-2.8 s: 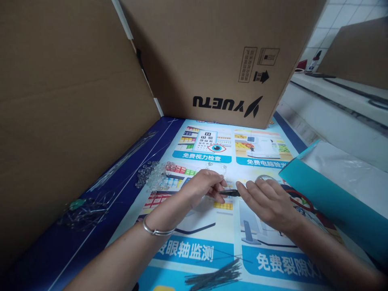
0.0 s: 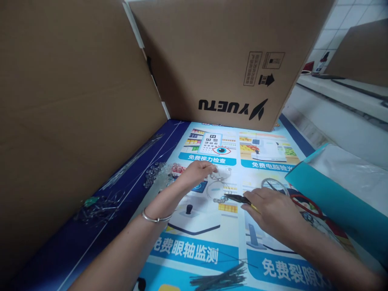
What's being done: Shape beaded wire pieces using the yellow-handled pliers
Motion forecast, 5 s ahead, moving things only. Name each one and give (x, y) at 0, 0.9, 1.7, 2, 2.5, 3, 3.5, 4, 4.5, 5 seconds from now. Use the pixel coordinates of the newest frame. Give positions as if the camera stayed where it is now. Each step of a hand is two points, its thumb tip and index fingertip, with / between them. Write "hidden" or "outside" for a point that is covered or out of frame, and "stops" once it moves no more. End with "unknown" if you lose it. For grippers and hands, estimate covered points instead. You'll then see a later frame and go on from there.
yellow-handled pliers: (244, 200) (241, 199) (242, 198) (242, 198) (238, 184) (243, 171) (241, 176) (251, 183) (248, 190) (247, 191)
beaded wire piece: (216, 176) (207, 172) (207, 172) (207, 172) (207, 172) hidden hidden hidden hidden hidden
beaded wire piece: hidden hidden hidden hidden (202, 172) (220, 176) (235, 186) (227, 179) (229, 183) (230, 184)
right hand: (247, 205)/(246, 196) (245, 202)/(244, 197) (244, 202)/(244, 197) (245, 202)/(244, 197) (236, 188)/(237, 188) (238, 176)/(237, 176) (237, 182)/(238, 185) (252, 187)/(250, 178) (259, 192)/(247, 184) (259, 192)/(248, 185)

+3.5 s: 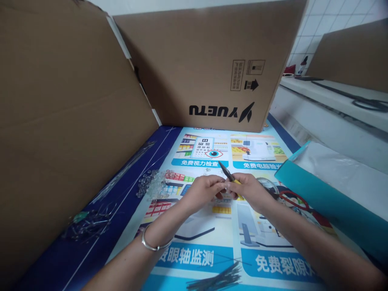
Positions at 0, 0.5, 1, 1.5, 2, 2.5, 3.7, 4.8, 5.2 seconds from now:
yellow-handled pliers: (231, 177) (241, 183) (238, 190) (238, 191) (239, 192) (238, 194) (241, 188) (232, 194) (233, 194)
beaded wire piece: (226, 188) (218, 181) (220, 185) (221, 186) (221, 186) (219, 184) (216, 180) (222, 188) (223, 188)
left hand: (226, 183)/(228, 188) (215, 169)/(219, 177) (217, 173)/(221, 180) (218, 175)/(221, 182) (219, 174)/(222, 181) (218, 174)/(222, 180) (215, 172)/(219, 177) (223, 177)/(227, 182) (224, 178)/(227, 183)
right hand: (228, 184)/(228, 187) (243, 187)/(240, 178) (249, 191)/(237, 184) (249, 191)/(238, 185) (247, 192)/(240, 185) (241, 200)/(240, 189) (244, 193)/(244, 185) (245, 196)/(235, 188) (245, 196)/(234, 188)

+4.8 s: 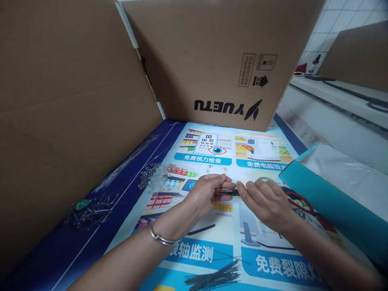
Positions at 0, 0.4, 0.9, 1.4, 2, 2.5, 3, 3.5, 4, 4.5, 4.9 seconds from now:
yellow-handled pliers: (236, 192) (236, 192) (238, 194) (240, 196) (244, 201) (245, 201) (237, 198) (233, 195) (237, 194) (238, 194) (237, 197)
beaded wire piece: (226, 185) (226, 185) (230, 185) (231, 185) (233, 189) (233, 189) (205, 170) (197, 173) hidden hidden hidden
left hand: (227, 174)/(231, 180) (228, 175)/(231, 181) (228, 174)/(233, 181) (230, 176)/(236, 181) (232, 180)/(238, 184) (232, 181)/(237, 185) (202, 165)/(204, 168) (195, 176)/(195, 176) (195, 177)/(193, 178) (216, 279)/(214, 260) (214, 266)/(215, 265)
right hand: (249, 195)/(238, 186) (248, 195)/(238, 186) (248, 196)/(241, 187) (240, 202)/(241, 194) (240, 204)/(242, 207) (239, 205)/(246, 212) (234, 201)/(233, 197) (232, 199)/(231, 192) (235, 197)/(234, 190) (235, 196)/(233, 190) (235, 201)/(232, 194)

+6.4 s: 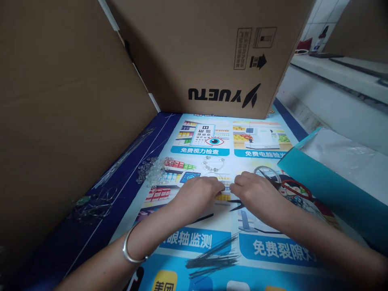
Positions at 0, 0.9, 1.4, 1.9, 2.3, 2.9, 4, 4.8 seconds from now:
small bunch of thin dark wires: (226, 190) (219, 182) (218, 180) (217, 180) (206, 196) (210, 210) (217, 199) (208, 200)
left hand: (216, 191)/(218, 195) (213, 180)/(218, 183) (219, 176)/(219, 175) (218, 177)/(218, 177) (206, 192)/(210, 193) (207, 206)/(207, 213) (208, 210)/(211, 211) (211, 189)/(211, 191)
right hand: (238, 195)/(237, 196) (225, 183)/(223, 184) (223, 178)/(223, 179) (225, 179)/(223, 182) (234, 247)/(232, 251) (237, 223)/(237, 226) (234, 204)/(228, 207) (217, 193)/(218, 193)

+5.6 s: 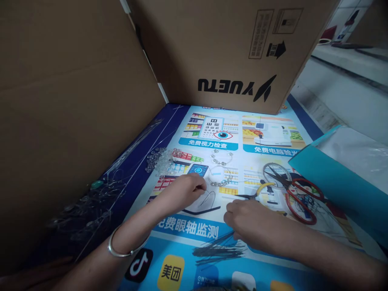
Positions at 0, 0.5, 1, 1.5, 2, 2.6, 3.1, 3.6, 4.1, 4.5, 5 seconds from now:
small bunch of thin dark wires: (207, 197) (216, 208) (222, 205) (223, 209) (222, 200) (214, 196) (215, 195) (208, 198) (207, 200) (220, 206) (222, 198)
left hand: (204, 189)/(206, 193) (215, 210)/(214, 217) unknown
right hand: (239, 231)/(237, 230) (242, 228)/(248, 231) (237, 210)/(239, 215) (239, 215)/(242, 218) (232, 205)/(234, 209) (226, 189)/(226, 187) (226, 186)/(228, 187) (230, 205)/(230, 206) (231, 234)/(231, 238) (235, 212)/(235, 213) (233, 201)/(233, 206)

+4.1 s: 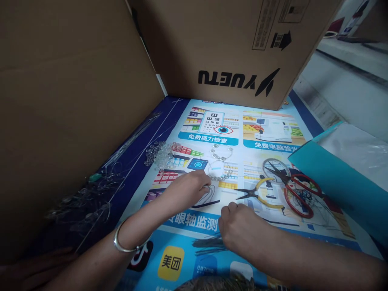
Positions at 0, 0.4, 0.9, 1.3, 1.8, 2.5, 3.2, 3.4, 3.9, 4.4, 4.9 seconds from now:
yellow-handled pliers: (255, 193) (255, 193) (255, 193) (255, 193) (255, 193) (255, 193) (255, 193) (255, 193) (257, 194) (245, 173) (241, 179)
small bunch of thin dark wires: (207, 194) (220, 200) (222, 192) (223, 189) (212, 191) (214, 189) (216, 191) (210, 191) (208, 192) stops
left hand: (209, 186)/(210, 188) (215, 203)/(213, 211) (215, 197)/(214, 204) (214, 196)/(215, 201) (214, 180)/(219, 181) (221, 177)/(220, 175) (223, 177)/(225, 176) (217, 171)/(219, 173) (215, 164)/(214, 171) (219, 155)/(218, 163) (221, 160)/(219, 168)
right hand: (231, 226)/(230, 231) (234, 206)/(235, 207) (232, 195)/(233, 200) (233, 193)/(233, 197) (229, 185)/(227, 187) (228, 178)/(227, 177) (226, 180)/(225, 179) (239, 183)/(235, 177) (266, 197)/(254, 186) (244, 181)/(244, 170) (251, 182)/(242, 173)

